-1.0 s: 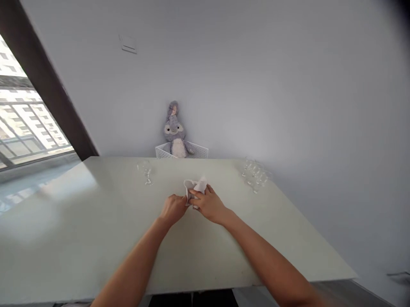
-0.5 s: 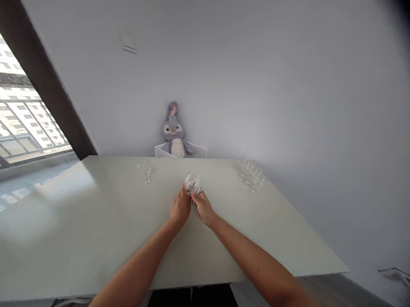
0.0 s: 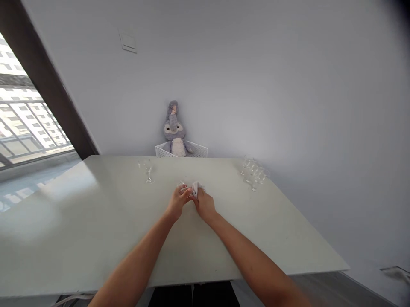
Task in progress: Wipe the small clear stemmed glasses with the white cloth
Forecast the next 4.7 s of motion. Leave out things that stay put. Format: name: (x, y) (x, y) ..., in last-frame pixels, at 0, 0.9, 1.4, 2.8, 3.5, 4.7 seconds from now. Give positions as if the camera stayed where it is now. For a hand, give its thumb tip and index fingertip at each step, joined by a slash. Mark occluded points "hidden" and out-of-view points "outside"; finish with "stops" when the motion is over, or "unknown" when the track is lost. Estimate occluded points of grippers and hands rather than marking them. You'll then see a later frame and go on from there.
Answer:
white cloth: (195, 189) (191, 214) (191, 214) (186, 209) (215, 185) (197, 204)
small clear stemmed glass: (188, 189) (205, 198) (266, 188) stops
small clear stemmed glass: (147, 171) (147, 171) (147, 171) (147, 170) (174, 177) (193, 191)
left hand: (190, 188)/(188, 185) (210, 210)/(204, 187) (172, 183)/(170, 182) (136, 171)/(146, 171) (170, 175)/(169, 173) (193, 193)/(194, 185)
right hand: (194, 195)/(194, 187) (209, 203)/(207, 201) (261, 196)/(260, 199) (177, 241)/(181, 221) (219, 182)/(215, 180) (200, 197)/(194, 197)

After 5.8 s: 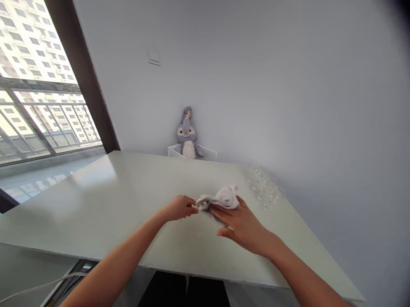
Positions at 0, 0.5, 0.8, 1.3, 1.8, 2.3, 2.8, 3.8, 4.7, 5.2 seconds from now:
white cloth: (220, 200) (205, 194) (207, 198) (205, 196) (207, 202) (211, 204) (206, 202) (231, 203) (225, 173) (145, 197)
small clear stemmed glass: (204, 205) (204, 188) (207, 187) (188, 185) (175, 178) (262, 210) (287, 214) stops
left hand: (197, 210)/(193, 214) (201, 198)/(199, 186) (205, 203)/(205, 192) (193, 185)/(186, 180) (178, 181)/(165, 172) (215, 219)/(215, 195) (202, 221)/(205, 203) (215, 177)/(213, 168) unknown
right hand: (221, 230)/(213, 212) (215, 193)/(206, 191) (203, 197)/(199, 195) (204, 212)/(197, 201) (205, 209)/(203, 200) (248, 213)/(245, 216) (275, 215)/(275, 221) (243, 215)/(239, 209) (216, 176)/(221, 172) (141, 211)/(141, 198)

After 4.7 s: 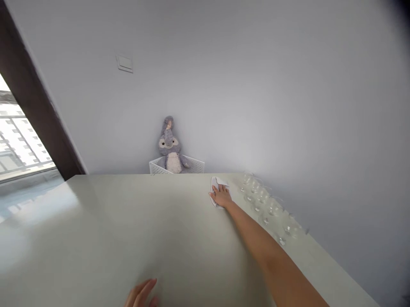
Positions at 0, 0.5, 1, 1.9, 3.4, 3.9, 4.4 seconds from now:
white cloth: (219, 188) (123, 242) (239, 251) (256, 283) stops
small clear stemmed glass: (274, 211) (274, 211) (274, 211) (274, 211) (206, 194) (150, 200) (150, 200)
small clear stemmed glass: (291, 230) (291, 230) (291, 230) (290, 229) (142, 215) stops
right hand: (210, 193)/(213, 186) (118, 267)/(117, 244) (240, 270)/(235, 245) (284, 239)/(280, 235) (203, 205)/(201, 205) (158, 209)/(157, 202) unknown

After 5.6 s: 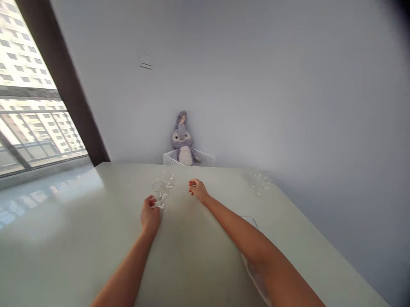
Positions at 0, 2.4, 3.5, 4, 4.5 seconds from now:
white cloth: (254, 260) (254, 260) (249, 254) (208, 183) (264, 191)
small clear stemmed glass: (193, 177) (174, 170) hidden hidden hidden
small clear stemmed glass: (256, 179) (220, 179) (174, 189) stops
left hand: (155, 209)/(153, 197) (149, 204)/(140, 196) (150, 205)/(141, 197) (151, 204)/(144, 196) (151, 204)/(145, 196)
right hand: (191, 188)/(190, 184) (211, 186)/(210, 185) (243, 262)/(236, 236) (202, 185)/(204, 179) (256, 187)/(260, 183)

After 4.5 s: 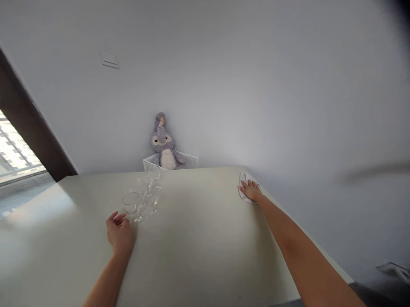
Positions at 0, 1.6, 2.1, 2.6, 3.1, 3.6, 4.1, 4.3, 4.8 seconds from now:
white cloth: (245, 188) (245, 228) (245, 228) (245, 228) (245, 228) (245, 232) (216, 223) (204, 226) (181, 225)
small clear stemmed glass: (156, 177) (156, 177) (156, 177) (159, 179) (161, 181) (159, 191) stops
small clear stemmed glass: (152, 200) (152, 200) (156, 204) (159, 203) (161, 204) (164, 206) (175, 208) (182, 213) (174, 215)
left hand: (126, 220)/(118, 212) (128, 228)/(123, 224) (161, 213)/(148, 208) (157, 207)/(156, 203) (150, 209)/(162, 207) (155, 208)/(165, 208) (168, 211)/(172, 207) (177, 216)/(177, 210) (179, 221)/(172, 207)

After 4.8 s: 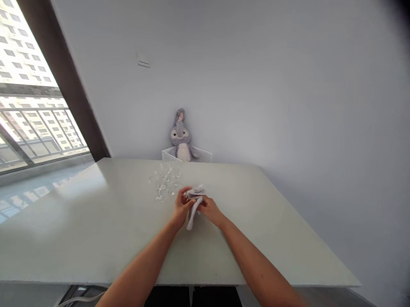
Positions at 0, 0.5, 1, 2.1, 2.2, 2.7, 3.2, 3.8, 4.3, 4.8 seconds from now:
white cloth: (195, 204) (198, 209) (198, 209) (214, 217) (215, 227) (249, 199) (219, 211) (217, 210) (207, 213) (206, 227)
small clear stemmed glass: (189, 195) (196, 197) (196, 196) (210, 209) (213, 216) (207, 220) (218, 216) (219, 201) (182, 200) (221, 190)
left hand: (194, 200)/(188, 189) (197, 204)/(197, 190) (196, 202)/(196, 190) (203, 212)/(207, 204) (208, 217)/(207, 213) (203, 227)/(206, 232) (210, 230)/(210, 223) (210, 220)/(204, 201) (192, 202)/(179, 194) (213, 207)/(203, 186)
right hand: (194, 206)/(191, 198) (203, 203)/(197, 198) (203, 199)/(196, 200) (216, 209)/(211, 210) (218, 216)/(213, 217) (251, 215)/(238, 209) (231, 204)/(219, 207) (215, 214)/(215, 209) (207, 230)/(204, 218) (217, 197)/(215, 196)

